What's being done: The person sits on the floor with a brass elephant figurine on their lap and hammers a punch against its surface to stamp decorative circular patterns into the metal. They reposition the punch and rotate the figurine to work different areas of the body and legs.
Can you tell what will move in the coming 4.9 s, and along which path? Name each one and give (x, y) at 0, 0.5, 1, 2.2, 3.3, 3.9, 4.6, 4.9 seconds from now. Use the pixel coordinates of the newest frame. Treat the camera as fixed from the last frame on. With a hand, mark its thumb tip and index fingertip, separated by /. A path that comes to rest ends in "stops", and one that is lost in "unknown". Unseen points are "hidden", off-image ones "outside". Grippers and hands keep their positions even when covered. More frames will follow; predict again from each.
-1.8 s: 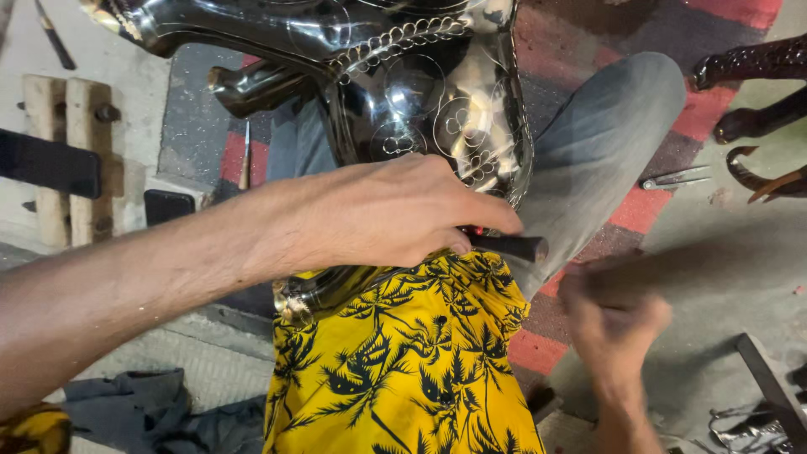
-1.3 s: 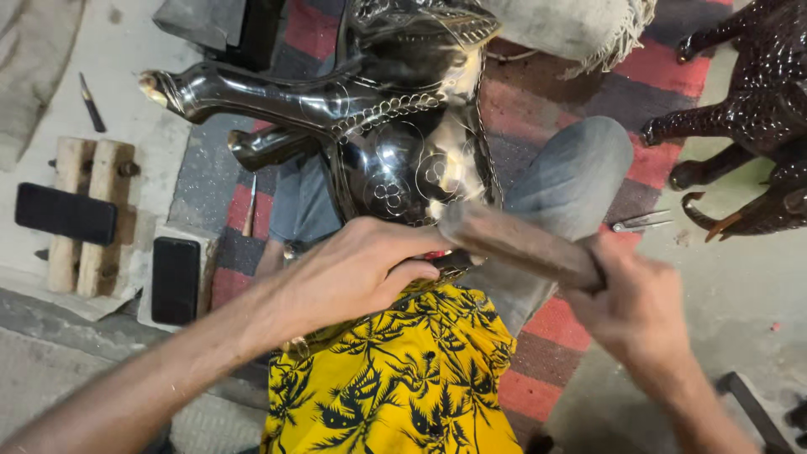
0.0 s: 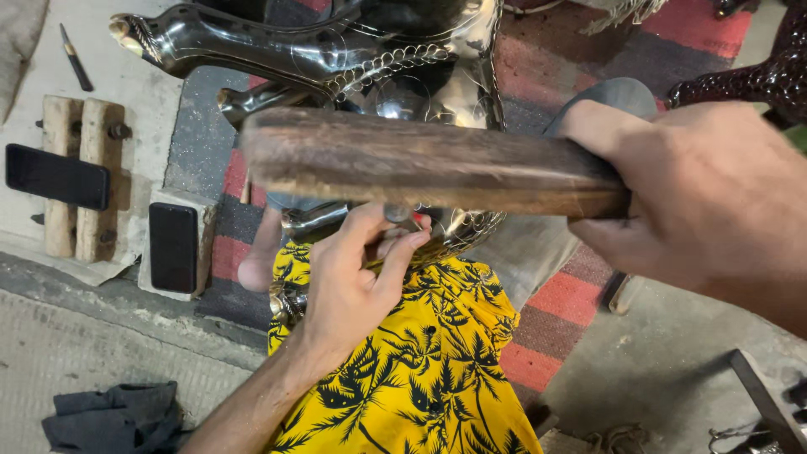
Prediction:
metal punch with red band: (410, 217) (422, 221) (435, 226) (483, 277) (491, 244) (480, 279) (478, 243) (465, 215)
flat wooden mallet stick: (448, 164) (432, 189) (557, 120) (591, 303) (666, 314) (588, 348) (658, 286) (679, 204)
left hand: (417, 236)/(404, 215) (416, 239)/(402, 221) (432, 246)/(434, 221) (440, 268)/(498, 272) (453, 260)/(510, 241) (441, 260)/(511, 281) (445, 244)/(496, 231) (439, 233)/(471, 201)
right hand: (587, 216)/(591, 163) (547, 197)/(559, 142) (605, 215)/(620, 175) (542, 286)/(559, 283) (543, 280)/(567, 280) (543, 293)/(562, 301) (559, 277)/(579, 290) (577, 245)/(593, 237)

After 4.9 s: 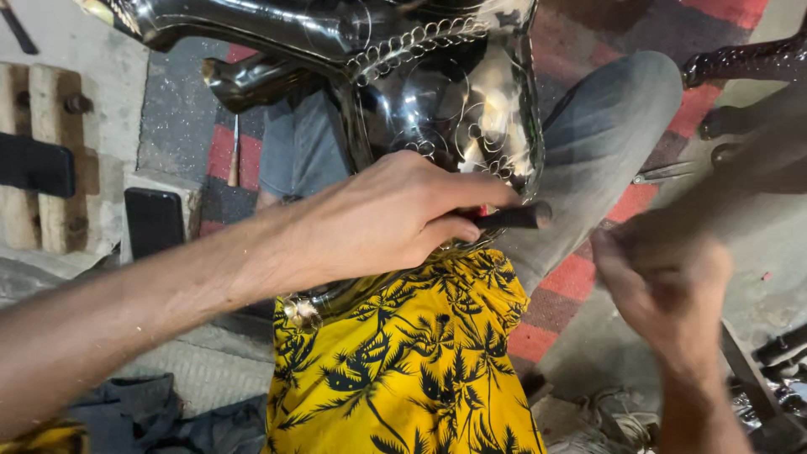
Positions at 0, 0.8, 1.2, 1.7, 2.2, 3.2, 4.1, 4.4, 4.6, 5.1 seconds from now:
metal punch with red band: (504, 218) (438, 212) (417, 220) (432, 173) (518, 245) (515, 278) (449, 188) (458, 198) (473, 187) (493, 205)
flat wooden mallet stick: (719, 202) (474, 160) (447, 176) (546, 92) (697, 192) (692, 360) (506, 88) (501, 146) (469, 106) (548, 170)
left hand: (475, 237)/(512, 203) (442, 231)/(436, 198) (425, 236)/(410, 214) (433, 201)/(427, 157) (485, 253)/(531, 230) (472, 262)/(533, 270) (460, 214)/(444, 174) (465, 213)/(455, 173) (473, 215)/(470, 176) (499, 229)/(507, 194)
right hand: (604, 239)/(623, 232) (592, 177)/(606, 132) (592, 175)/(588, 119) (600, 205)/(620, 167) (582, 270)/(591, 270) (567, 287)/(589, 291) (632, 159)/(651, 100) (600, 160)/(593, 79) (645, 154)/(649, 108) (643, 195)/(666, 170)

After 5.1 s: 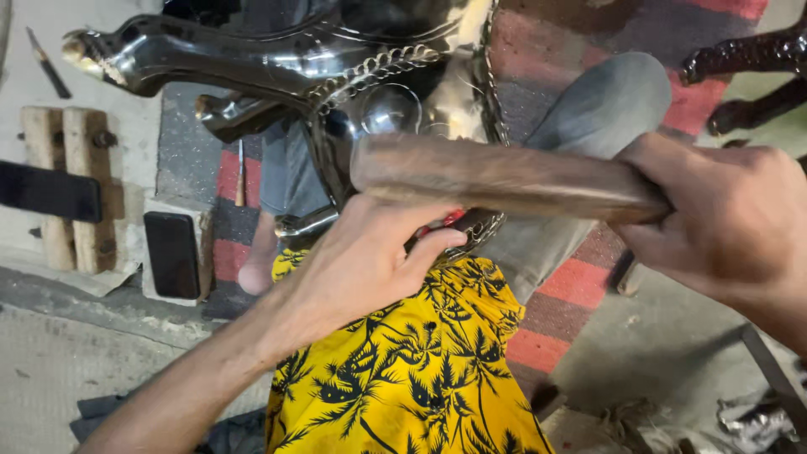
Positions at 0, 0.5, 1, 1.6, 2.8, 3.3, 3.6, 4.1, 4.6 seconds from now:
dark brass elephant figurine, partly engraved: (397, 88) (397, 88) (397, 88) (397, 88) (397, 88) (397, 88) (397, 88) (397, 88) (421, 86)
metal punch with red band: (451, 217) (492, 231) (503, 264) (499, 280) (505, 283) (551, 290) outside outside outside
flat wooden mallet stick: (517, 179) (712, 154) (693, 278) (591, 306) (651, 331) (581, 275) (621, 221) (613, 239) (604, 261)
left hand: (459, 240)/(465, 205) (467, 249)/(498, 208) (452, 258)/(519, 249) (457, 276)/(518, 271) (458, 275)/(523, 281) (457, 253)/(516, 260) outside outside outside
right hand: (613, 200)/(631, 174) (605, 247)/(624, 242) (570, 282)/(578, 281) (538, 292)/(556, 288) (546, 295)/(554, 301) (536, 294)/(555, 295) (570, 259)/(589, 257) (470, 260)/(466, 217) (476, 249)/(468, 180)

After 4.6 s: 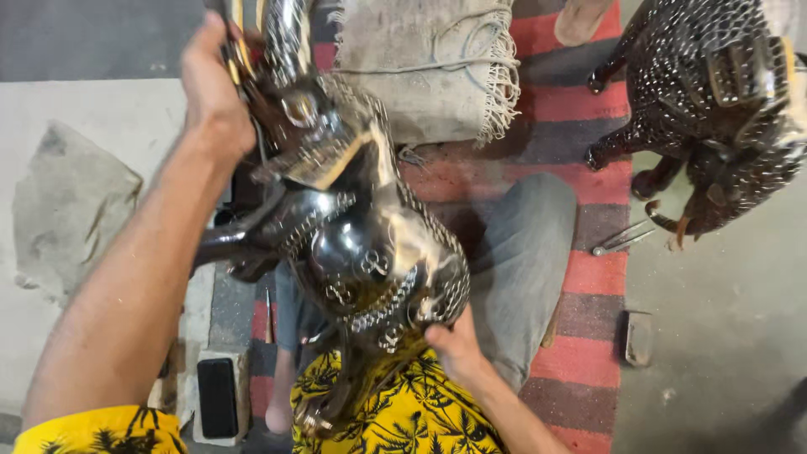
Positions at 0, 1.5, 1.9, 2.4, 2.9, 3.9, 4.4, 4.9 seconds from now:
dark brass elephant figurine, partly engraved: (353, 227) (365, 209) (353, 197) stops
metal punch with red band: (233, 69) hidden (298, 224) (410, 244) (422, 293) (373, 248) (375, 248) (406, 267)
flat wooden mallet stick: (551, 325) hidden (585, 321) (562, 339) (654, 333) (472, 156) (463, 168) (554, 282)
left hand: (207, 18)/(237, 40) (282, 114)/(291, 119) (288, 231)/(303, 218) (396, 271)/(424, 228) (401, 277)/(451, 284) (376, 267)/(374, 232) (379, 265)/(376, 237) (395, 276)/(421, 252)
right hand: (431, 334)/(429, 280) (434, 324)/(485, 250) (580, 315)/(580, 322) (586, 324)/(593, 317) (607, 356)/(630, 360) (568, 229)/(575, 196) (566, 242)/(573, 201) (572, 311)/(598, 302)

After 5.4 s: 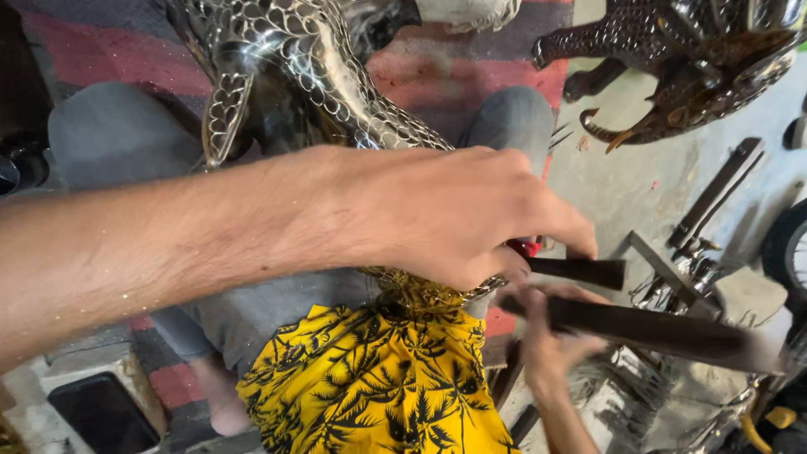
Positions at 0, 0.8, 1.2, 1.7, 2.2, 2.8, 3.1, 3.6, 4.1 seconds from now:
metal punch with red band: (565, 267) (546, 333) (556, 326) (554, 281) (530, 235) (482, 212) (465, 213) (455, 218) (504, 225)
flat wooden mallet stick: (643, 330) (658, 397) (664, 386) (701, 322) (733, 215) (700, 94) (637, 83) (518, 141) (542, 139)
left hand: (506, 274)/(591, 263) (501, 288)/(556, 309) (501, 284)/(551, 301) (473, 250)/(576, 261) (494, 258)/(551, 205) (469, 248)/(474, 192) (468, 245)/(465, 186) (461, 244)/(457, 200) (483, 262)/(500, 225)
right hand: (530, 288)/(546, 287) (568, 324)/(588, 339) (566, 324)/(570, 335) (598, 293)/(621, 301) (640, 239)/(661, 228) (634, 183)/(631, 120) (641, 194)/(658, 151) (649, 183)/(649, 146) (654, 226)/(666, 184)

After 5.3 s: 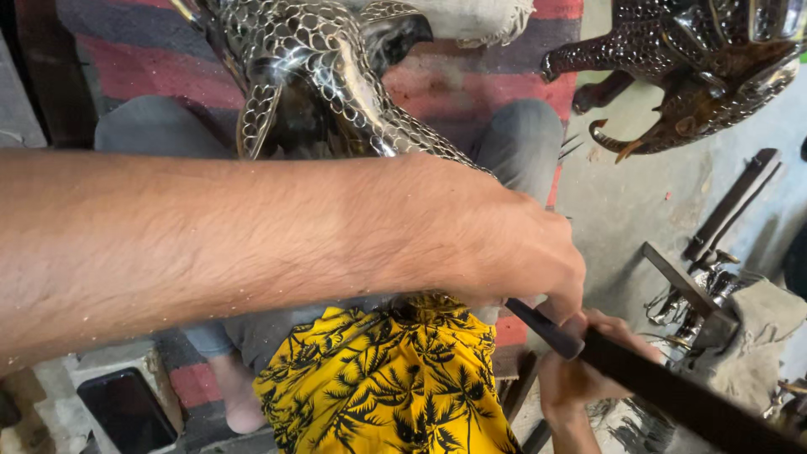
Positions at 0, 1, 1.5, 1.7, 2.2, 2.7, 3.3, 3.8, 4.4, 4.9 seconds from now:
metal punch with red band: (540, 324) (540, 308) (531, 313) (533, 306) (528, 284) (492, 233) (445, 227) (421, 232) (478, 217) (488, 227)
flat wooden mallet stick: (687, 401) (715, 361) (635, 365) (640, 333) (646, 294) (649, 162) (518, 161) (473, 169) (728, 97) (627, 113)
left hand: (497, 288)/(540, 315) (482, 283)/(564, 308) (478, 297)/(553, 313) (471, 276)/(554, 311) (470, 269)/(551, 272) (469, 255)/(501, 211) (439, 249)/(447, 197) (430, 252)/(423, 229) (462, 253)/(471, 189) (472, 257)/(481, 212)
right hand: (577, 312)/(588, 322) (614, 310)/(637, 318) (604, 325)/(633, 334) (607, 325)/(638, 321) (618, 301)/(634, 305) (675, 225)/(687, 215) (628, 172)/(629, 123) (616, 166)/(591, 134) (662, 215)/(667, 181) (665, 207)/(672, 176)

